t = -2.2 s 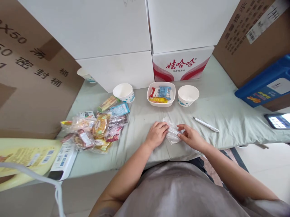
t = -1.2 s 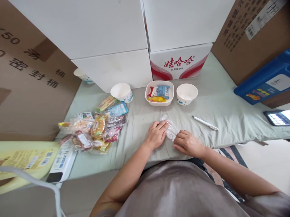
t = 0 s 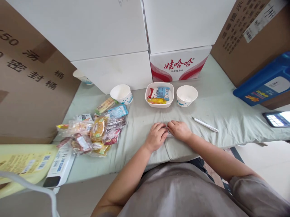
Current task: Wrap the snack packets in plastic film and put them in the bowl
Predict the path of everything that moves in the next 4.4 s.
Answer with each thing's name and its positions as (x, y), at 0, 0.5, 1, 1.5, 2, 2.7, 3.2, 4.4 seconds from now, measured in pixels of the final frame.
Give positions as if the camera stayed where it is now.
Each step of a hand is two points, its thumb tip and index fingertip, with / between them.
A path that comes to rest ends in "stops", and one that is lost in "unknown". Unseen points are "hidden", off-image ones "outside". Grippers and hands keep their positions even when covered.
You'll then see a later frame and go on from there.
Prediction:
clear plastic film: (168, 129) (167, 130) (174, 119) (180, 109) (186, 100) stops
clear plastic film: (98, 128) (98, 128) (98, 128) (98, 128) (98, 124) (151, 138) (168, 132) (163, 134)
golden yellow snack packet: (98, 128) (98, 128) (98, 128) (98, 128) (98, 124) (150, 132) (166, 132) (165, 135)
left hand: (166, 133)/(168, 132) (164, 133)/(167, 126) (164, 132)/(167, 131) (148, 130)/(151, 127) (109, 126)/(99, 119) (155, 139)/(149, 126) (166, 135)/(168, 133) (155, 132)/(153, 132)
right hand: (167, 127)/(169, 128) (170, 132)/(169, 134) (180, 103)/(180, 102) (185, 98)/(185, 98) (180, 137)/(177, 137) (163, 136)/(163, 132) (171, 135)/(172, 129) (170, 139)/(171, 126)

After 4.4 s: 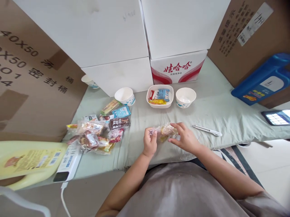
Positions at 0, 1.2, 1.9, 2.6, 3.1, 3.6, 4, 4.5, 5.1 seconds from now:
clear plastic film: (163, 133) (162, 135) (158, 135) (159, 135) (164, 132) (167, 137) (164, 128) (162, 129) (167, 128)
golden yellow snack packet: (165, 133) (166, 127) (152, 99) (170, 95) stops
left hand: (155, 131)/(154, 130) (162, 140)/(166, 133) (149, 104)/(146, 99) (173, 109)/(174, 108) (150, 140)/(152, 136) (147, 158)/(150, 159) (140, 130)/(137, 128) (141, 127)/(139, 127) (166, 137)/(166, 124)
right hand: (170, 137)/(170, 125) (178, 134)/(177, 126) (171, 129)/(173, 117) (170, 130)/(172, 119) (180, 140)/(178, 129) (197, 151)/(192, 150) (187, 123)/(187, 118) (182, 121)/(182, 116) (190, 116)/(189, 112)

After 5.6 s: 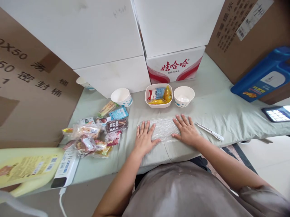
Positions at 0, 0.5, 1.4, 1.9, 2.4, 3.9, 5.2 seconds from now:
clear plastic film: (164, 130) (165, 129) (164, 129) (166, 131) (179, 145) (174, 128) (173, 127)
left hand: (158, 138)/(154, 124) (143, 147)/(147, 146) (147, 128)/(147, 124) (156, 140)/(152, 128) (183, 155)/(187, 144) (171, 131)/(174, 127) (172, 131)/(171, 126)
right hand: (172, 134)/(174, 119) (191, 139)/(188, 138) (179, 126)/(178, 121) (181, 148)/(180, 128) (193, 168)/(187, 171) (176, 148)/(173, 140) (176, 119)/(175, 119)

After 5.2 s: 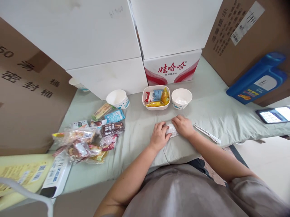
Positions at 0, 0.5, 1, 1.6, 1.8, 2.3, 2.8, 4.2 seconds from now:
clear plastic film: (171, 129) (171, 131) hidden hidden hidden (181, 102) stops
dark brown snack packet: (113, 128) (113, 128) (113, 128) (114, 128) (113, 127) (164, 139) (162, 137) (165, 127)
clear plastic film: (113, 128) (113, 128) (113, 128) (114, 128) (113, 127) (165, 139) (162, 135) (161, 127)
left hand: (170, 133)/(170, 128) (165, 132)/(168, 125) (166, 132)/(169, 130) (119, 133)/(121, 122) (115, 132)/(117, 123) (163, 135)/(163, 133) (157, 132)/(157, 129) (149, 128)/(150, 123)
right hand: (174, 121)/(174, 121) (173, 131)/(170, 133) (176, 101)/(177, 102) (177, 105)/(177, 104) (178, 104)/(177, 104) (192, 123)/(191, 119) (176, 135)/(172, 131) (178, 128)/(174, 122)

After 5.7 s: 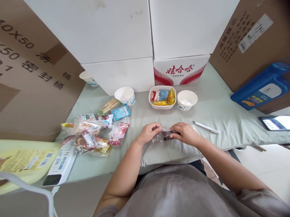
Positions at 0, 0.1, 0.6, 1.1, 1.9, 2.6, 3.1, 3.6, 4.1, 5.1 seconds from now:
dark brown snack packet: (167, 135) (168, 136) (171, 137) (166, 134) (168, 131) (170, 143) (154, 90) (161, 97) stops
clear plastic film: (162, 135) (162, 135) (163, 133) (162, 139) (166, 137) (166, 133) (162, 138) (163, 139) (165, 143) (163, 142)
left hand: (162, 129)/(161, 131) (161, 127)/(160, 130) (156, 121)/(157, 125) (146, 116)/(149, 121) (168, 135)/(165, 128) (168, 147)/(169, 140) (156, 95)/(155, 88) (169, 126)/(171, 122) (163, 136)/(164, 125) (160, 129)/(157, 119)
right hand: (169, 137)/(170, 132) (170, 133)/(170, 132) (170, 123)/(167, 121) (172, 154)/(174, 155) (175, 134)/(172, 123) (176, 129)/(172, 126) (176, 130)/(174, 127) (175, 131)/(173, 128) (193, 144)/(193, 142) (167, 136)/(167, 125)

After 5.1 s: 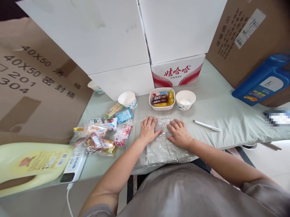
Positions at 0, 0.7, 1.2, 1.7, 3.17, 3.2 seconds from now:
clear plastic film: (164, 142) (162, 141) (146, 148) (157, 146) (167, 136) (167, 135)
left hand: (161, 130)/(158, 120) (147, 172)/(151, 158) (155, 165)/(160, 152) (169, 156)/(164, 146) (148, 144)/(149, 146) (147, 141)/(148, 142)
right hand: (167, 136)/(168, 125) (192, 162)/(181, 142) (158, 160)/(143, 159) (186, 133)/(185, 134) (192, 140)/(189, 140) (191, 137)/(188, 137)

